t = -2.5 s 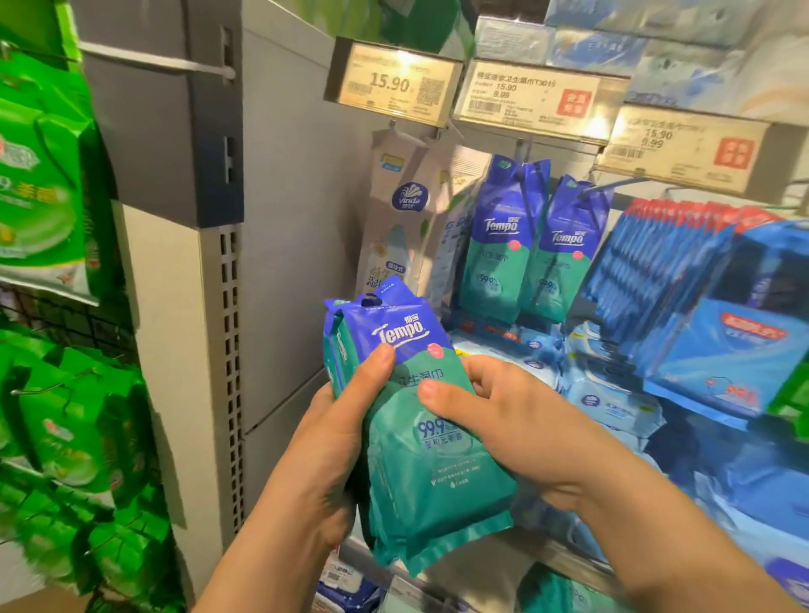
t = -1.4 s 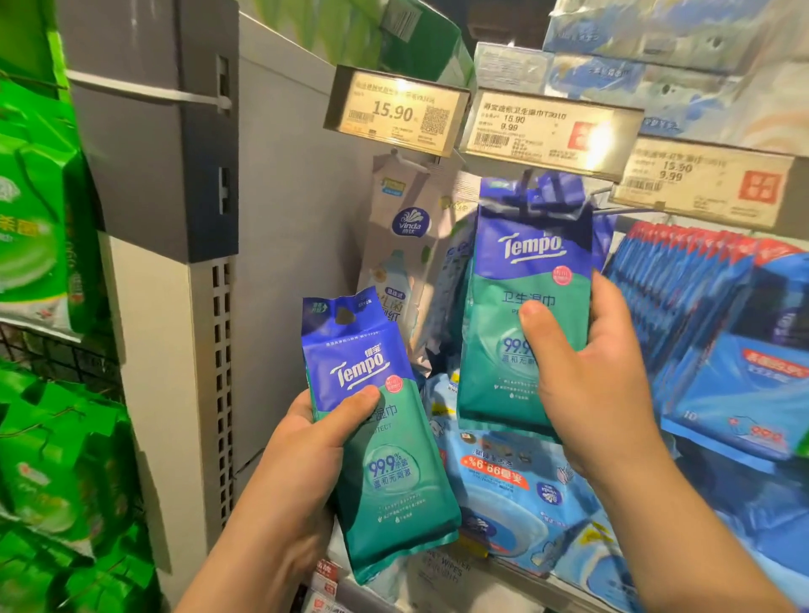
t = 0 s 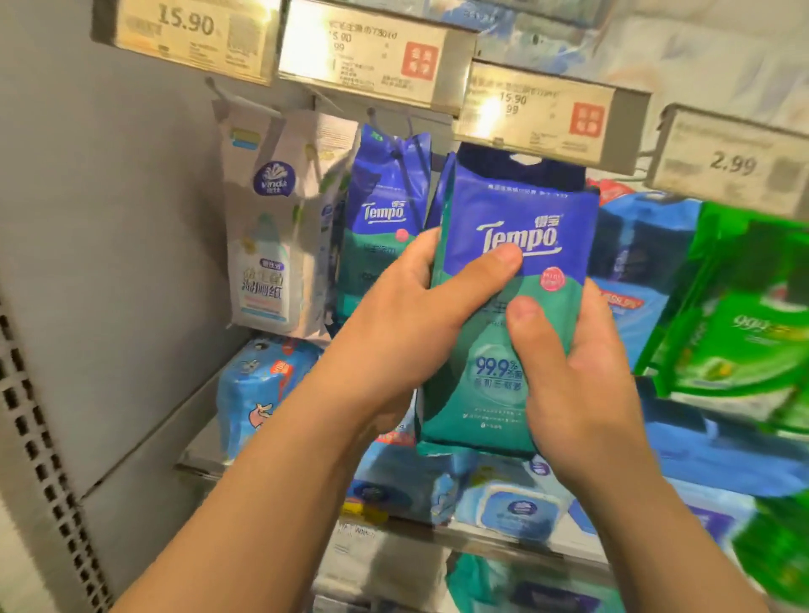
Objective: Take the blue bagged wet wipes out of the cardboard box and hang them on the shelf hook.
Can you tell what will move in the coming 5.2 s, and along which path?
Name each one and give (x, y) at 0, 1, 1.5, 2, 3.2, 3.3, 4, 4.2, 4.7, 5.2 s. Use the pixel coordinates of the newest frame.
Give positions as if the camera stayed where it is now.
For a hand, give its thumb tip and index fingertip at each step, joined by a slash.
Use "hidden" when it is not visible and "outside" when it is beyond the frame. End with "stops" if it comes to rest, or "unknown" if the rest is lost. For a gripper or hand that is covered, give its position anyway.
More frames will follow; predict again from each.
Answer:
blue and teal Tempo wipes pack: (506, 303) (459, 241) stops
left hand: (509, 261)/(507, 253) (407, 315)/(380, 302) (272, 471)/(260, 394) unknown
right hand: (517, 306)/(515, 277) (463, 276)/(457, 288) (430, 323)/(444, 313) outside unknown

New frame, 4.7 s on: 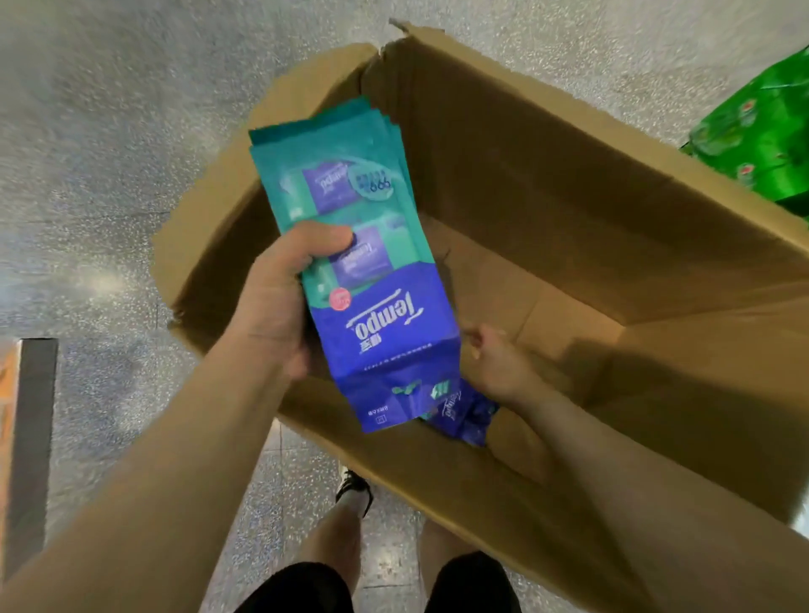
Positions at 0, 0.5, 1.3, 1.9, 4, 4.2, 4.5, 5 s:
blue and teal Tempo wipes pack: (402, 215) (384, 210) (635, 537) hidden hidden hidden hidden hidden
blue and teal Tempo wipes pack: (358, 265) (337, 259) hidden hidden hidden hidden hidden hidden
left hand: (356, 251)/(378, 219) (336, 249)/(364, 220) outside/(795, 251) unknown
right hand: (442, 357)/(461, 338) (434, 408)/(451, 380) unknown

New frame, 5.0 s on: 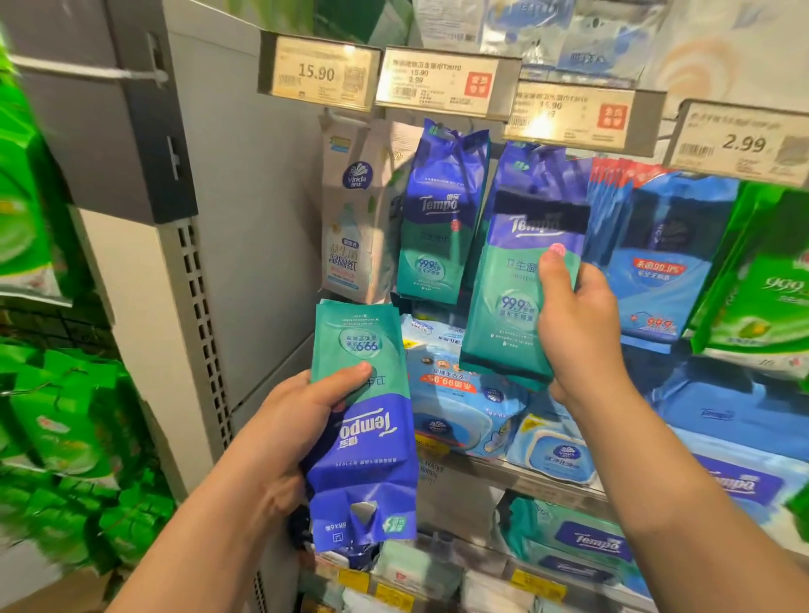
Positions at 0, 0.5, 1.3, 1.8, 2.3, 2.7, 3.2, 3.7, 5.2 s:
blue and teal Tempo wipes pack: (362, 423) (362, 424) (353, 418) (379, 399) (442, 421) (484, 346) (551, 253) (533, 271) (521, 241)
blue and teal Tempo wipes pack: (525, 263) (529, 251) (522, 230) (524, 228) (524, 228) (524, 228) hidden hidden hidden
left hand: (380, 373)/(380, 381) (380, 371)/(380, 384) (370, 361)/(364, 373) (391, 351)/(397, 346) (497, 424)/(474, 309) (486, 340)/(437, 190) (517, 245)/(539, 228) (513, 261)/(528, 273) (480, 286)/(460, 297)
right hand: (553, 240)/(537, 265) (560, 223)/(548, 237) (534, 256)/(533, 257) (475, 322)/(469, 315) (490, 400)/(480, 297) (490, 375)/(520, 372) (554, 281)/(539, 282) (535, 289)/(516, 298) (493, 316)/(484, 321)

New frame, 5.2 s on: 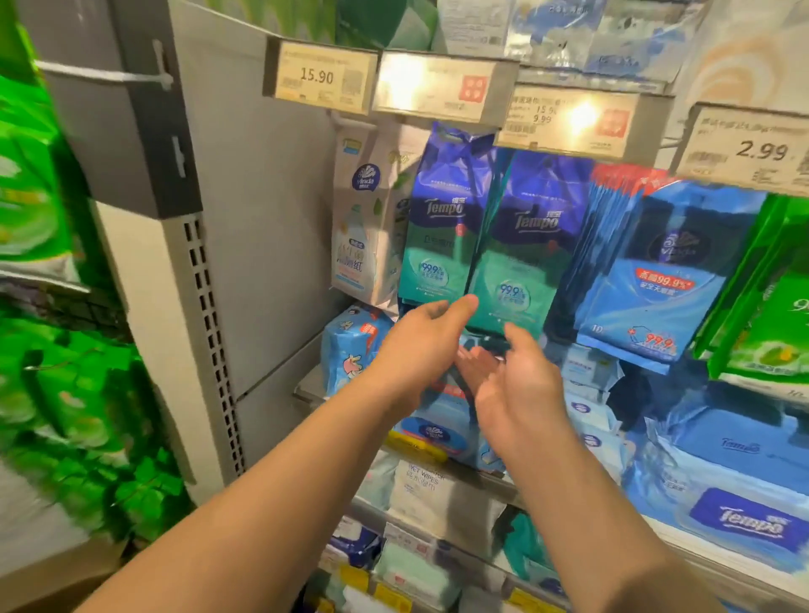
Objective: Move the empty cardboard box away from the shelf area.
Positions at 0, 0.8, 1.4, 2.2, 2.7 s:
open brown cardboard box: (51, 584) outside outside hidden hidden
left hand: (481, 291)/(465, 302) outside unknown
right hand: (497, 323)/(488, 328) outside outside unknown

